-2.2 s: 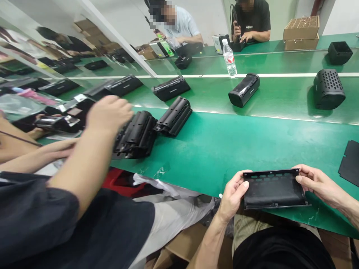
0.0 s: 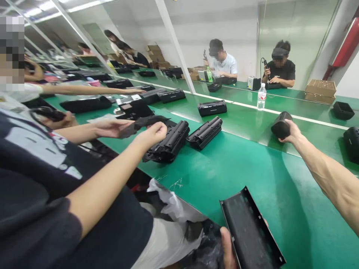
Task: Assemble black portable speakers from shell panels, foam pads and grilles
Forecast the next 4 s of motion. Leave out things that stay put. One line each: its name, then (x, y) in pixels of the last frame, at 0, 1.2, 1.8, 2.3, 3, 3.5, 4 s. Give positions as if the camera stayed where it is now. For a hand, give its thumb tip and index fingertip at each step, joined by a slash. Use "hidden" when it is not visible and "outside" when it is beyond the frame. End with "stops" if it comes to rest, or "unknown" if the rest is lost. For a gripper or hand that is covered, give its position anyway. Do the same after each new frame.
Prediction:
black speaker body: (282, 126) (297, 240) (294, 233) (285, 215) (325, 227) (344, 247) outside
left hand: (226, 225)/(256, 215) (267, 221)/(298, 186) (270, 214)/(298, 183) unknown
right hand: (287, 118)/(283, 121) (292, 207)/(287, 163) (289, 210)/(290, 165) (307, 230)/(322, 179) (337, 230)/(342, 186) (345, 237)/(352, 195) (357, 246)/outside

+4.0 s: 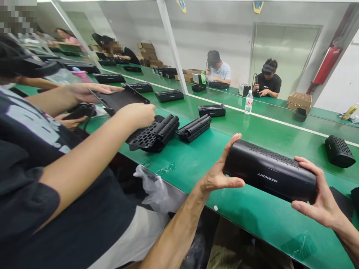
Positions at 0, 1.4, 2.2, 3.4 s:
black perforated grille panel: hidden (257, 176) hidden (280, 196)
black speaker body: (270, 171) (260, 189) (282, 189) (280, 198)
left hand: (244, 184)/(239, 136) (251, 168)/(274, 183) (259, 198)/(254, 167) (259, 184)/(254, 168)
right hand: (292, 199)/(298, 166) (299, 200)/(302, 167) (303, 201)/(303, 175) (299, 191)/(293, 190)

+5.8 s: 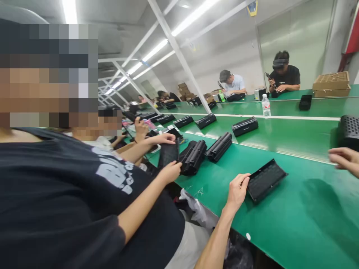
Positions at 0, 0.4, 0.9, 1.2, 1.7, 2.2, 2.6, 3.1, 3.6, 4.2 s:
black perforated grille panel: (266, 180) (305, 239) (309, 252) (307, 254) (308, 255) (306, 250) (299, 251) (295, 248) (298, 242) (296, 240)
left hand: (248, 177)/(252, 178) (278, 211)/(281, 211) (274, 229)/(274, 223) (274, 236)/(272, 224) (274, 237)/(271, 224) (269, 230)/(271, 222) (258, 228)/(264, 220) (255, 228)/(261, 217) outside/(291, 254) (282, 258)/(288, 257)

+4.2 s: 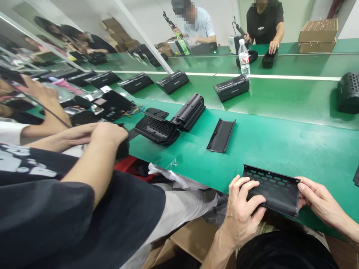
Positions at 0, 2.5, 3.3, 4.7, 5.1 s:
black perforated grille panel: (271, 191) (249, 184) hidden hidden hidden
black speaker body: (232, 87) (284, 155) (265, 206) (301, 202) (303, 155)
left hand: (259, 204)/(264, 203) (228, 181)/(252, 168) (259, 193)/(267, 152) (256, 181)/(248, 135) (262, 164)/(280, 145)
right hand: (297, 183)/(289, 187) (300, 134)/(294, 133) (279, 188)/(272, 140) (345, 203)/(340, 146) unknown

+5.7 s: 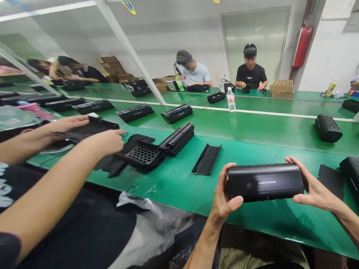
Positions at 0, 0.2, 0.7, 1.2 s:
black speaker body: (265, 182) (266, 184) (268, 184) (273, 191)
left hand: (242, 199)/(234, 165) (240, 198)/(233, 165) (240, 187)/(233, 166) unknown
right hand: (292, 195)/(290, 158) (294, 196)/(289, 163) (291, 189)/(286, 167) (290, 176)/(283, 181)

